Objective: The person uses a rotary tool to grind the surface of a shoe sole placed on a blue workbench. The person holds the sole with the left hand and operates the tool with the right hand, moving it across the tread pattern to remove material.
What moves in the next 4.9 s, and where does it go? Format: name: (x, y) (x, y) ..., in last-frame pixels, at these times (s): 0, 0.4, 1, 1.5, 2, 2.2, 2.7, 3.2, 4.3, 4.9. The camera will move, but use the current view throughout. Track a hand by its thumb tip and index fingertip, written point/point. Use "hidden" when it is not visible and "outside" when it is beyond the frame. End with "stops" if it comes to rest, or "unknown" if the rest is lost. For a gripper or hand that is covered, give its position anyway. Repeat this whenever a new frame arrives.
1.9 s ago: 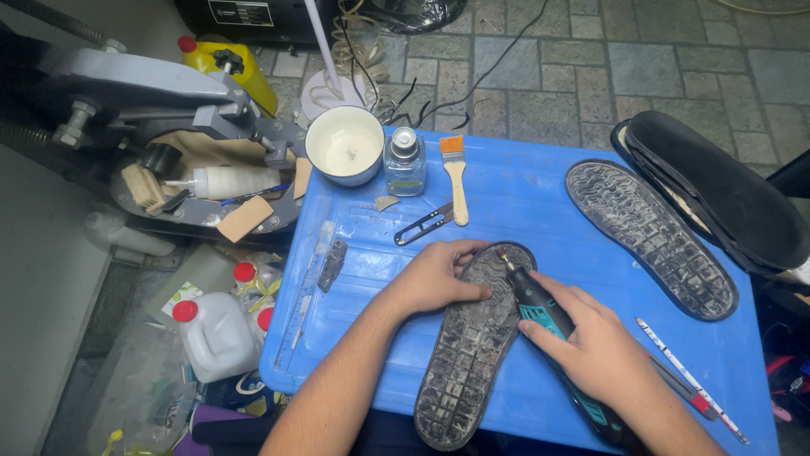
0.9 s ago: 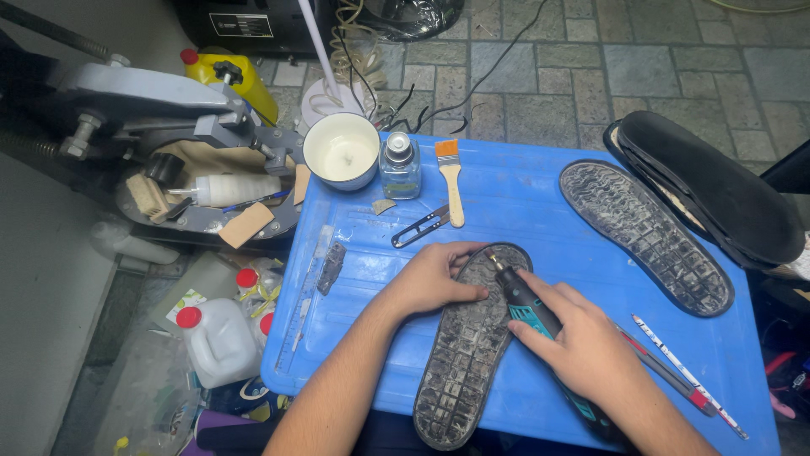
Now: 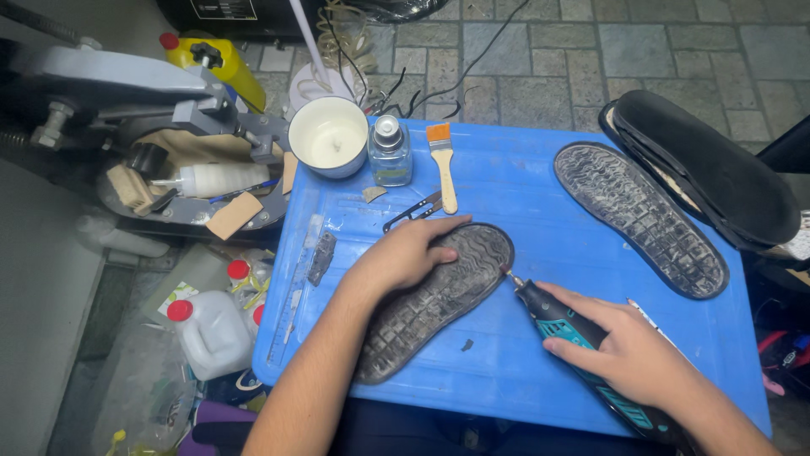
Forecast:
black rubber shoe sole: (430, 301) (422, 290) (431, 285) (430, 285) (430, 285) (429, 286) (431, 292) (430, 292) (429, 299) (426, 290)
teal and black rotary tool: (587, 357) (589, 365) (582, 363) (570, 347) (564, 338) (572, 351) (565, 340) (573, 349) (562, 333) (574, 360)
left hand: (457, 257)/(469, 217) (464, 256)/(468, 221) (466, 249)/(461, 216) (467, 250)/(462, 220) (468, 252)/(463, 221) (467, 252)/(462, 222) (471, 260)/(471, 228) (469, 261)/(469, 230) (472, 269)/(474, 237) (455, 316)/(462, 233)
right hand: (543, 345)/(536, 281) (543, 354)/(539, 294) (531, 347)/(530, 285) (526, 333)/(530, 282) (517, 317)/(522, 265) (524, 334)/(530, 280) (519, 324)/(524, 270) (524, 334)/(526, 278) (514, 319)/(517, 266) (524, 343)/(526, 282)

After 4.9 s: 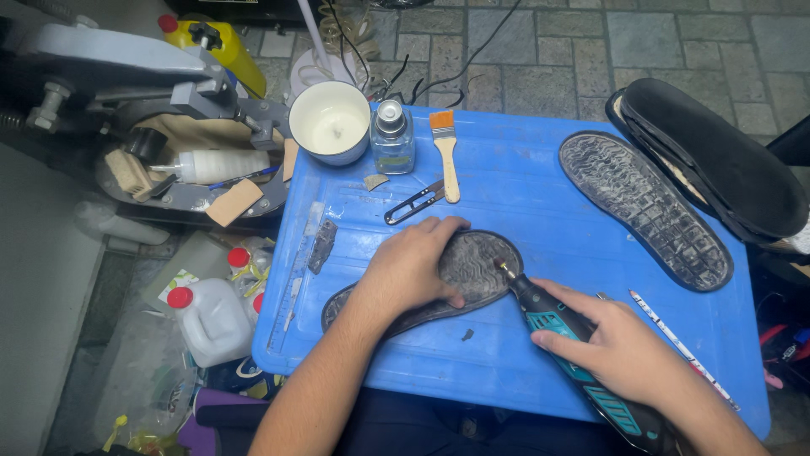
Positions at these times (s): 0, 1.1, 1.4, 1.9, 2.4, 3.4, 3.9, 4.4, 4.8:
black rubber shoe sole: (428, 284) (427, 252) stops
teal and black rotary tool: (578, 355) (563, 333) (565, 336) (561, 331) (564, 336) (572, 342) (571, 342) (567, 342) (561, 335)
left hand: (457, 309)/(465, 225) (461, 273)/(464, 183) (461, 272)/(464, 183) (462, 272)/(463, 184) (462, 272)/(461, 182) (455, 279)/(465, 199) (455, 276)/(469, 197) stops
right hand: (527, 338)/(530, 275) (516, 310)/(524, 266) (515, 314)/(524, 261) (512, 308)/(527, 267) (516, 313)/(526, 263) (517, 321)/(527, 264) (522, 326)/(530, 269) (522, 325)/(528, 275) (514, 317)/(519, 266)

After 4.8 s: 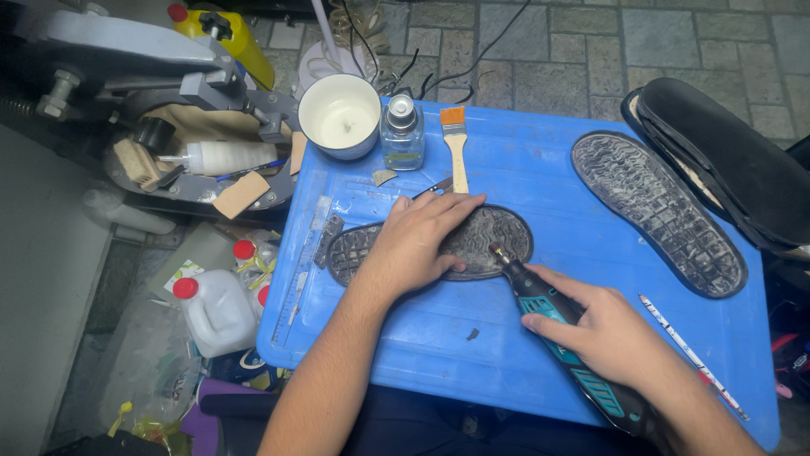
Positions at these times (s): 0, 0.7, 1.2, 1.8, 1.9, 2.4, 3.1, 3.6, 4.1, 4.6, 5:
teal and black rotary tool: (567, 339) (561, 338) (556, 329) (553, 325) (552, 323) (546, 311) (558, 334) (570, 341) (587, 322) (581, 353) (572, 347)
left hand: (462, 275)/(481, 196) (462, 274)/(477, 194) (462, 276)/(478, 198) (463, 277)/(476, 194) (461, 278)/(476, 198) (462, 279)/(477, 188) (462, 281)/(477, 189) (465, 282)/(479, 191) (466, 246)/(475, 207) (460, 219)/(461, 197) (459, 218)/(462, 195)
right hand: (519, 319)/(526, 267) (519, 320)/(531, 275) (512, 309)/(525, 263) (509, 302)/(522, 258) (505, 300)/(522, 256) (504, 293)/(517, 246) (508, 311)/(524, 265) (524, 318)/(529, 261) (563, 314)/(548, 257) (528, 332)/(529, 285) (526, 326)/(523, 283)

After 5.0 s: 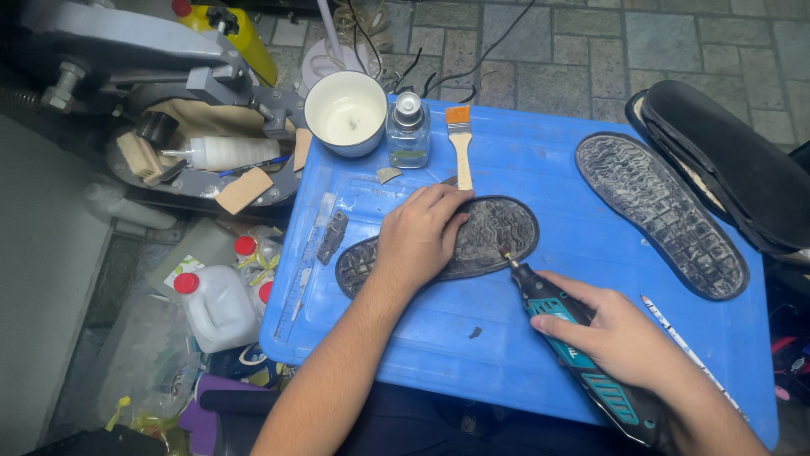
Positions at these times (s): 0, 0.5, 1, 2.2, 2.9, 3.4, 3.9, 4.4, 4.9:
black rubber shoe sole: (442, 247) (447, 254) (490, 255) (516, 237) (518, 244) stops
teal and black rotary tool: (578, 346) (574, 326) (596, 305) (590, 325) (568, 342) (564, 346) (560, 343) (553, 343) (559, 340)
left hand: (466, 215)/(469, 192) (441, 209)/(439, 176) (469, 280)/(449, 258) (524, 324)/(462, 233) (466, 318)/(472, 243) stops
right hand: (532, 324)/(529, 282) (548, 303)/(543, 253) (606, 280)/(575, 234) (552, 312)/(554, 255) (514, 319)/(521, 262) (504, 331)/(505, 265) (507, 330)/(508, 269) (509, 331)/(511, 276) (509, 326)/(510, 269)

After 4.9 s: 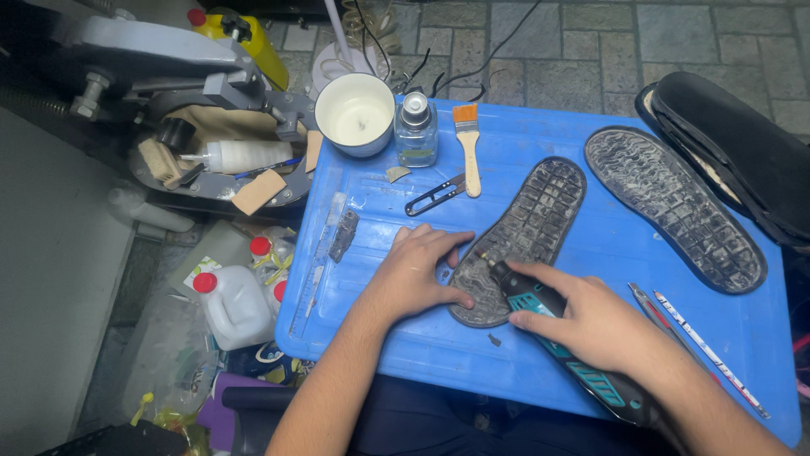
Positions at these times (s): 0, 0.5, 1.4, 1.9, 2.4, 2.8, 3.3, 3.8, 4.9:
black rubber shoe sole: (523, 241) (521, 240) (530, 214) stops
teal and black rotary tool: (564, 337) (561, 340) (563, 313) (539, 311) (532, 318) (533, 315) (533, 315) (531, 316) (551, 307)
left hand: (469, 315)/(471, 237) (467, 308)/(469, 239) (484, 246)/(480, 209) (475, 242)/(479, 194) (471, 243)/(480, 193) (471, 244)/(480, 188) (473, 243)/(485, 192) (472, 244)/(458, 172) (471, 243)/(470, 181)
right hand: (513, 324)/(514, 267) (521, 330)/(520, 279) (548, 291)/(541, 240) (515, 283)/(518, 234) (505, 296)/(502, 246) (507, 292)/(500, 242) (505, 293)/(498, 243) (503, 294)/(495, 243) (524, 278)/(522, 231)

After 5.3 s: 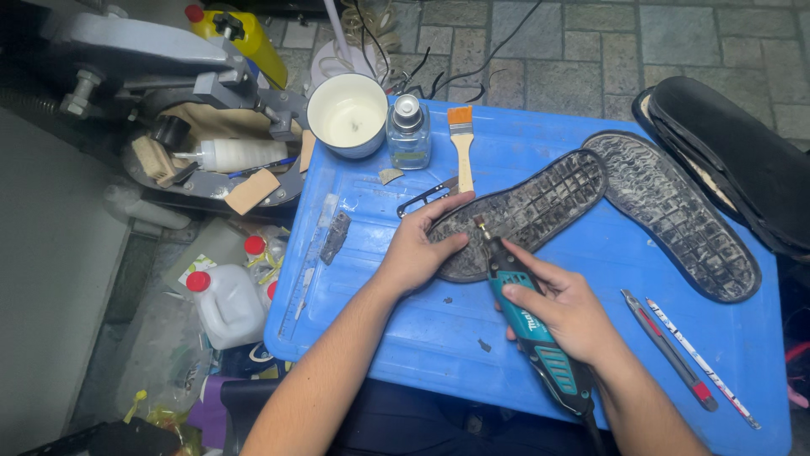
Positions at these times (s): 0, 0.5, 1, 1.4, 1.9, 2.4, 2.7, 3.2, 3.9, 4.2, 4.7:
black rubber shoe sole: (519, 217) (518, 217) (520, 220) (521, 221) (520, 220) (523, 225) (522, 223) (522, 224) (518, 222) (512, 219) (503, 209)
teal and black rotary tool: (533, 319) (536, 321) (533, 314) (537, 320) (540, 314) (545, 313) (543, 313) (541, 314) (553, 316) (563, 328) (554, 324)
left hand: (466, 243)/(473, 196) (465, 241)/(473, 196) (466, 241)/(474, 197) (467, 242)/(476, 198) (465, 240)/(472, 196) (463, 243)/(475, 201) (464, 242)/(477, 199) (463, 243)/(476, 201) (461, 240)/(470, 198) (457, 236)/(464, 194) (451, 231)/(457, 188)
right hand: (508, 293)/(503, 244) (511, 295)/(506, 246) (508, 289)/(502, 242) (509, 291)/(503, 244) (516, 288)/(509, 241) (519, 286)/(511, 242) (516, 286)/(508, 242) (515, 286)/(507, 240) (530, 288)/(526, 244) (535, 292)/(527, 257) (526, 288)/(517, 255)

